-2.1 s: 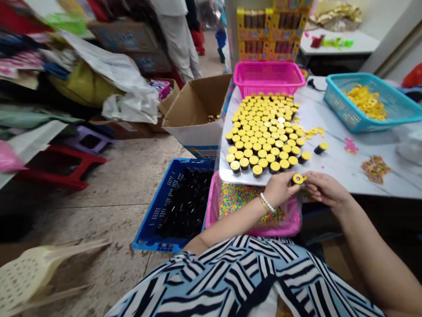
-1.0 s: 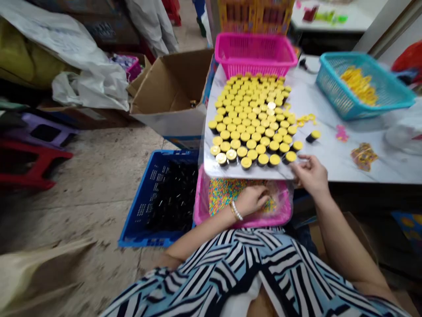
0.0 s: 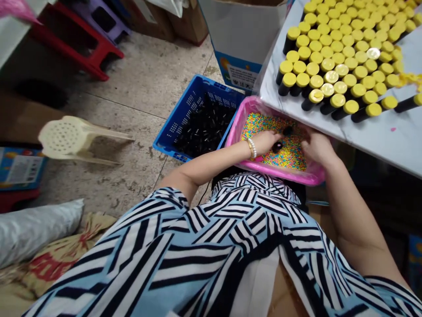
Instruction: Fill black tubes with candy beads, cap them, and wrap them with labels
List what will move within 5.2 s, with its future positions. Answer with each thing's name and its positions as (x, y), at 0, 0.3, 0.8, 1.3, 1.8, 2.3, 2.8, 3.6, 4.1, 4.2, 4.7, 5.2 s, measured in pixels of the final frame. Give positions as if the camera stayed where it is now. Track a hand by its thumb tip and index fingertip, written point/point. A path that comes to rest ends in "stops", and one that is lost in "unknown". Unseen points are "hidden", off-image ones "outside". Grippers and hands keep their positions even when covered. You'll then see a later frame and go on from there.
black tube: (278, 146) (269, 151) (270, 154) (281, 151) (287, 159) (288, 161) (322, 138) (335, 121) (342, 122) (342, 122) (343, 126) (338, 126)
black tube: (288, 131) (288, 131) (285, 138) (276, 141) (268, 143) stops
yellow flip cap: hidden hidden hidden hidden hidden hidden hidden outside outside outside (353, 128) (349, 124)
left hand: (271, 143)/(282, 138) (262, 150)/(269, 144) (268, 148)/(272, 135) (281, 152)/(280, 150) (285, 162)/(293, 160) (288, 163)/(294, 163) (319, 142)/(332, 130) (334, 127)/(338, 113) (340, 129)/(343, 116) (340, 127)/(344, 115) (340, 130)/(345, 120) (341, 129)/(346, 121)
right hand: (304, 141)/(300, 126) (295, 156)/(292, 149) (284, 142)/(277, 132) (305, 162)/(304, 149) (327, 156)/(327, 144) (321, 153)/(321, 142) (364, 147)/(365, 138) (418, 95)/outside outside outside (352, 124)/(350, 119) (350, 120)/(348, 121)

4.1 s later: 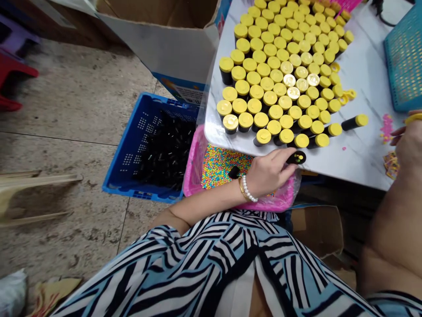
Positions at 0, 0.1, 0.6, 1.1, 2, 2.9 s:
black tube: (296, 158) (295, 158) (296, 160) (291, 160) (299, 164) (305, 167)
yellow flip cap: (413, 119) (403, 132) (305, 161) (298, 159) (304, 162) (315, 166)
left hand: (295, 165)/(296, 151) (294, 164)/(297, 151) (295, 167)/(299, 155) (296, 166)/(300, 155) (302, 167)/(308, 153) (275, 179)/(282, 158)
right hand: (414, 119)/(409, 111) (401, 136)/(401, 124) (305, 159)/(304, 151) (301, 158)/(301, 154) (320, 167)/(311, 160) (316, 163)/(320, 157)

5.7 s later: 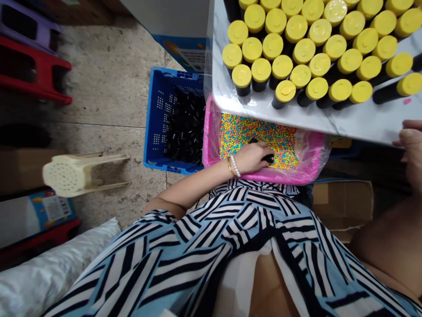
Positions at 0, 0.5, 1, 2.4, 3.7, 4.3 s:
black tube: (268, 158) (275, 157) (282, 158) (323, 113) (316, 121) (318, 123)
yellow flip cap: hidden hidden hidden outside (335, 117) (333, 119)
left hand: (267, 162)/(274, 156) (273, 161)/(285, 154) (281, 163)/(290, 152) (313, 130)/(329, 109) (336, 120)/(339, 114) (324, 131)/(332, 115)

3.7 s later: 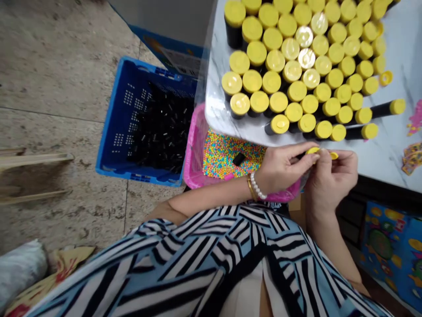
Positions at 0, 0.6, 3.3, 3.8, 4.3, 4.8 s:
black tube: (239, 159) (239, 159) (248, 172) (251, 176) (258, 178) (265, 181)
yellow flip cap: hidden hidden (334, 192) (328, 188) (321, 184) (322, 182)
left hand: (318, 157)/(319, 149) (307, 162)/(314, 149) (245, 178)/(250, 168) (252, 182)/(255, 175) unknown
right hand: (323, 152)/(326, 159) (312, 154)/(319, 152) (338, 194)/(347, 186) (330, 189)/(334, 183) (324, 185)/(328, 178) (325, 184)/(328, 176)

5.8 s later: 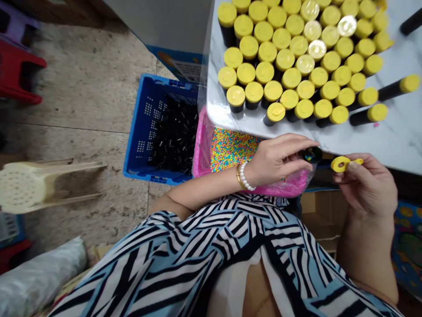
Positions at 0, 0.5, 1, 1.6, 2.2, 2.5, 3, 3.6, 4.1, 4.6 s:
black tube: (311, 154) (308, 147) (291, 167) (261, 167) (303, 162) (314, 147) (312, 142) (308, 140) (310, 143) (313, 150)
yellow flip cap: (342, 164) (320, 147) (346, 163) (343, 169) (339, 174) (341, 151) (322, 142) (321, 139) (319, 141) (321, 146)
left hand: (312, 169)/(319, 147) (317, 155)/(321, 138) (287, 170)/(297, 163) (259, 170)/(267, 167) (299, 169)/(311, 152) (308, 156)/(321, 137) (315, 150)/(317, 133) (325, 144)/(317, 132) (321, 144)/(326, 130) (315, 153)/(329, 134)
right hand: (345, 165)/(347, 159) (326, 142)/(329, 142) (343, 157)/(347, 157) (271, 171)/(272, 174) (337, 178)/(341, 157) (347, 151)/(352, 143) (324, 138)/(330, 133) (322, 135)/(330, 135) (324, 139)/(330, 137) (315, 140)/(326, 145)

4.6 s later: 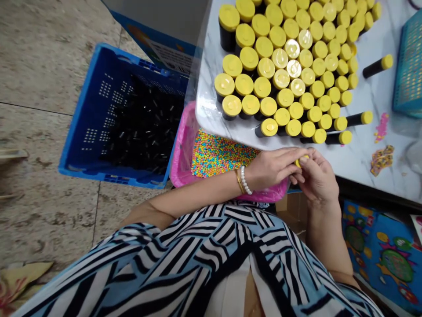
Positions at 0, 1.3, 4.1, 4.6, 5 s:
black tube: (295, 164) (358, 93) stops
yellow flip cap: (302, 161) (371, 87) stops
pink basket of candy beads: (228, 156) hidden hidden hidden outside
loose yellow flip caps: hidden hidden (346, 67) (344, 72) (344, 76)
right hand: (299, 157)/(307, 160) (315, 184)/(321, 175) unknown

